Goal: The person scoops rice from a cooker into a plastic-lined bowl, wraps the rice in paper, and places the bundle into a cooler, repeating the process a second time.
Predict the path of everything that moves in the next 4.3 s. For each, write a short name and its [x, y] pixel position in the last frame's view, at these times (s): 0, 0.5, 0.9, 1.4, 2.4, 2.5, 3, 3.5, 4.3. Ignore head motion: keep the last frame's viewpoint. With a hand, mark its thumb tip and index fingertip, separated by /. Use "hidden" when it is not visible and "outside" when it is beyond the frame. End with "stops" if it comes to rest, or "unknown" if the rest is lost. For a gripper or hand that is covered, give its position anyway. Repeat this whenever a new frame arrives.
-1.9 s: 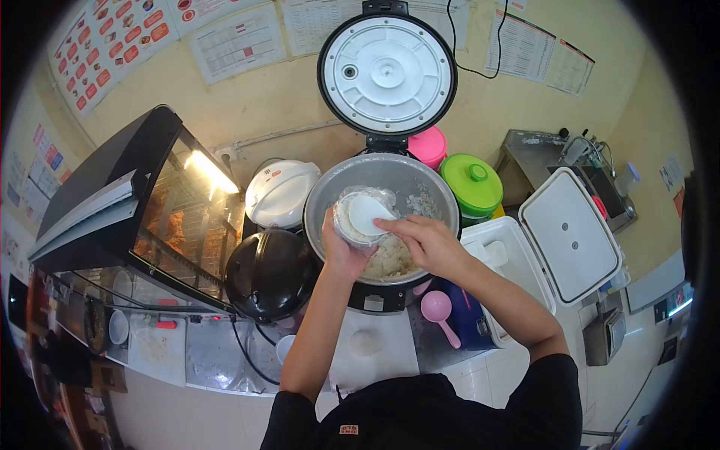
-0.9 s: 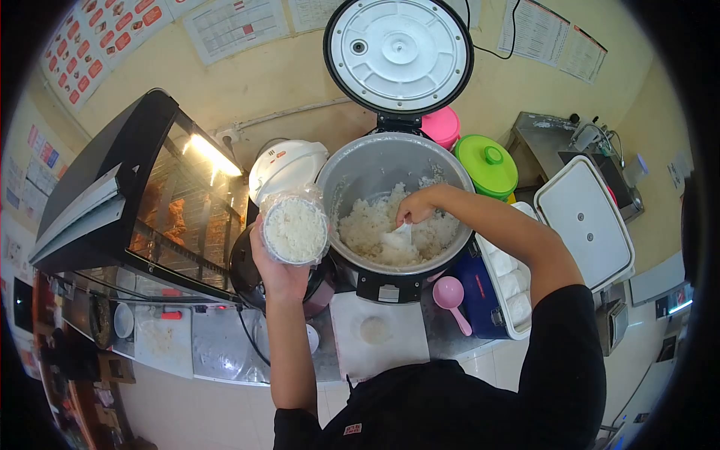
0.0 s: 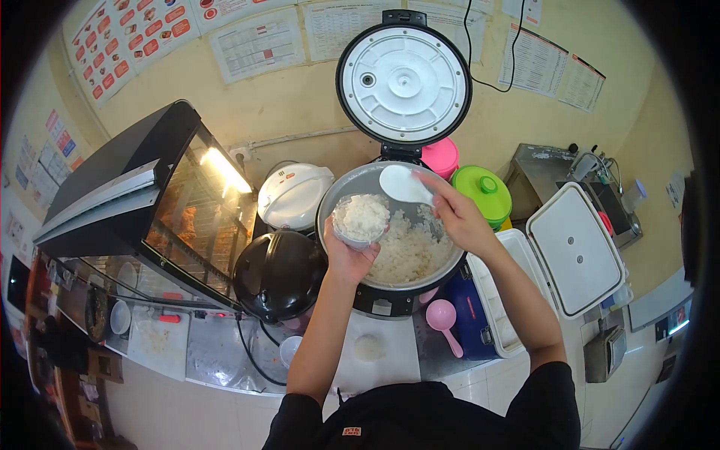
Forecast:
white plastic rice paddle: [409, 187] [385, 215] [383, 232] [405, 216] [390, 236] [394, 233] [392, 228] [386, 218] [376, 231]
plastic-lined small bowl: [361, 222] [374, 231] [367, 224] [368, 228] [363, 229] [365, 230] [364, 231] [356, 220] [345, 229]
molded rice portion: [362, 217] [379, 222] [367, 214] [373, 225] [371, 230] [373, 230] [373, 232] [364, 218] [347, 226]
left hand: [334, 209]/[364, 199] [350, 204]/[377, 205] [340, 204]/[369, 202] [343, 208]/[368, 203] [344, 215]/[352, 201] [344, 218]/[355, 204] [346, 215]/[362, 207] [333, 202]/[349, 197] [318, 219]/[343, 200]
right hand: [431, 202]/[416, 183] [411, 221]/[396, 217] [407, 245]/[393, 234] [426, 226]/[414, 219] [416, 242]/[399, 238] [419, 239]/[404, 234] [417, 239]/[405, 232] [417, 231]/[404, 217] [407, 252]/[395, 234]

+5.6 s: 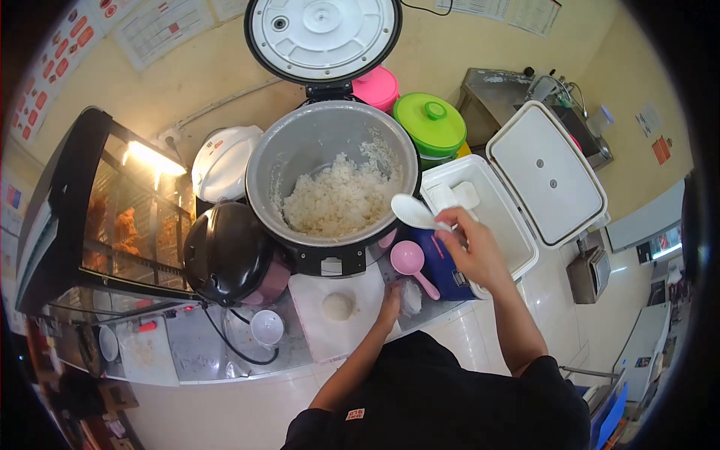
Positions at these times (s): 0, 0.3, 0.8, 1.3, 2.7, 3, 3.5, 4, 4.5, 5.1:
white plastic rice paddle: [419, 214] [428, 287] [390, 207] [356, 173] stops
left hand: [396, 284]/[396, 285] [402, 288]/[395, 280] [365, 329]/[364, 317] [328, 360]/[327, 351] [316, 345]/[314, 339] [317, 345]/[316, 337] [309, 354]/[313, 348] [299, 325]/[299, 322] [345, 349]/[342, 328] [348, 347]/[339, 325]
right hand: [444, 235]/[442, 222] [438, 303]/[438, 293] [422, 234]/[419, 217] [373, 343]/[366, 333] [376, 333]/[376, 328] [375, 326]/[370, 321] [387, 340]/[381, 337] [374, 313]/[377, 317] [386, 322]/[387, 331] [385, 301]/[380, 312]

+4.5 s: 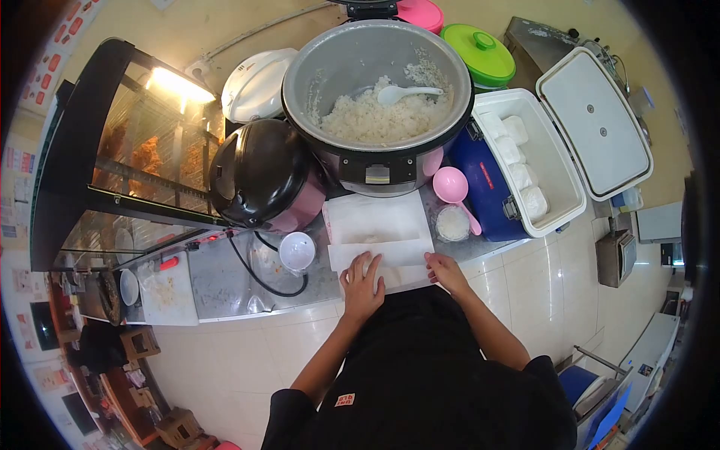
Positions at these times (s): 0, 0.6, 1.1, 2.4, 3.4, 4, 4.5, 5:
left hand: [380, 281]/[379, 257] [383, 279]/[376, 253] [379, 278]/[374, 254] [371, 221]/[370, 201] [346, 228]/[344, 224] [382, 283]/[380, 261] [374, 293]/[374, 268] [347, 287]/[342, 264]
right hand: [426, 255]/[425, 266] [426, 231]/[419, 244] [421, 238]/[419, 250] [407, 220]/[405, 213] [417, 220]/[410, 208] [373, 239]/[363, 235] [380, 273]/[364, 252] [395, 272]/[379, 251]

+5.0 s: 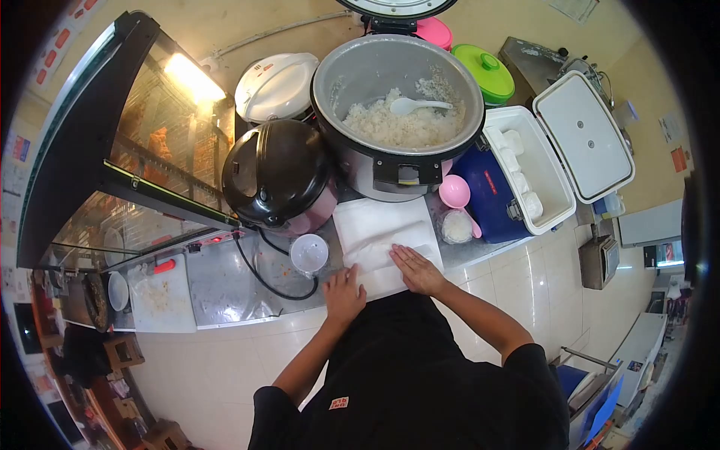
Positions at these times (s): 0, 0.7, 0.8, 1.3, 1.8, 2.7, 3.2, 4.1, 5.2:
white wrapping paper with rice ball: [384, 247] [387, 245] [387, 243] [383, 249] [382, 248] [391, 268] [386, 261] [491, 226] [521, 165]
left hand: [361, 288]/[357, 265] [385, 278]/[385, 254] [377, 276]/[374, 254] [363, 261]/[361, 248] [363, 252]/[361, 245] [370, 265]/[369, 255] [367, 237]/[392, 242] [477, 216]/[478, 213] [445, 185]/[449, 179]
right hand: [406, 272]/[394, 252] [409, 269]/[397, 253] [411, 264]/[402, 250] [405, 247]/[405, 230] [404, 248]/[406, 244] [413, 264]/[406, 258] [401, 265]/[394, 255] [488, 248]/[495, 215] [528, 161]/[517, 165]

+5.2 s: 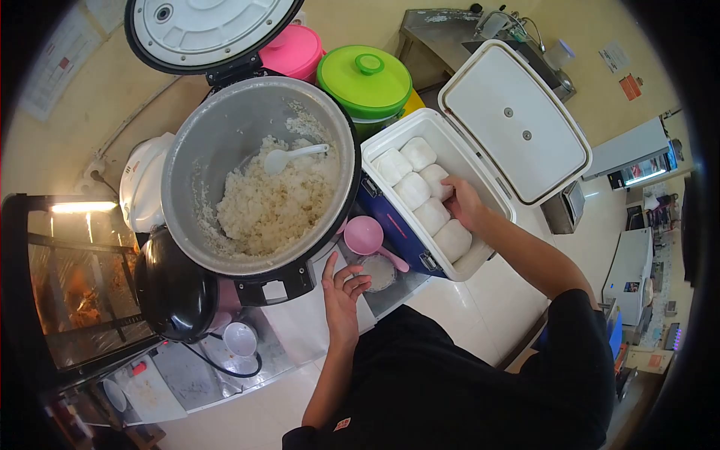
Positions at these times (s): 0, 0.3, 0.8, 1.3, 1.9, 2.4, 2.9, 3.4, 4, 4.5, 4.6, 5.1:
white plastic rice paddle: [288, 156] [288, 156] [288, 156] [288, 156] [288, 156] [288, 156] [288, 156] [288, 156] [288, 156] [279, 160] [285, 159] [244, 151]
plastic-lined small bowl: [377, 272] [377, 272] [377, 272] [377, 272] [372, 277] [330, 298] [304, 313] [308, 310] [285, 369] [282, 348] [273, 346] [257, 336]
molded rice portion: [377, 272] [377, 272] [377, 272] [374, 274] [372, 277] [326, 300] hidden hidden [306, 309] stops
left hand: [322, 280]/[336, 254] [342, 274]/[342, 253] [440, 270]/[445, 246] [405, 283]/[405, 262] [352, 268]/[359, 262] [311, 337]/[285, 309] unknown
right hand: [443, 179]/[433, 181] [436, 173]/[430, 177] [443, 187]/[437, 180] [469, 183]/[462, 174] [389, 288]/[388, 273] [328, 292]/[321, 283] [304, 324]/[293, 315] [316, 327]/[295, 314] [293, 388]/[266, 360] [292, 161]/[291, 155] [299, 156]/[297, 150] [253, 143]/[250, 138]

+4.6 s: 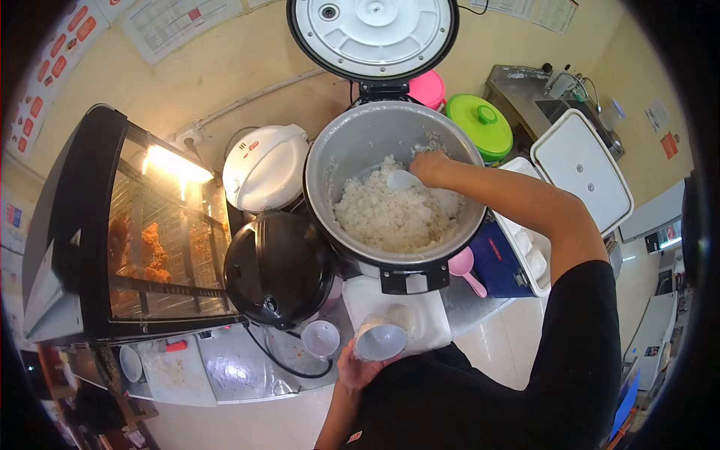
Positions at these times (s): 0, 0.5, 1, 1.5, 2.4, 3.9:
white plastic rice paddle: [403, 179] [367, 163] [364, 189] [386, 214] [398, 155] hidden
plastic-lined small bowl: [380, 341] [367, 328] [362, 330] [345, 332] [393, 193] [278, 224]
left hand: [348, 340]/[375, 322] [337, 326]/[367, 306] [330, 331]/[362, 310] [304, 338]/[347, 303] [360, 181]/[404, 168] [233, 220]/[265, 197]
right hand: [427, 178]/[423, 173] [388, 157]/[384, 152] [380, 192]/[375, 195] [392, 202]/[390, 205] [421, 127]/[422, 125] [404, 191]/[395, 194]

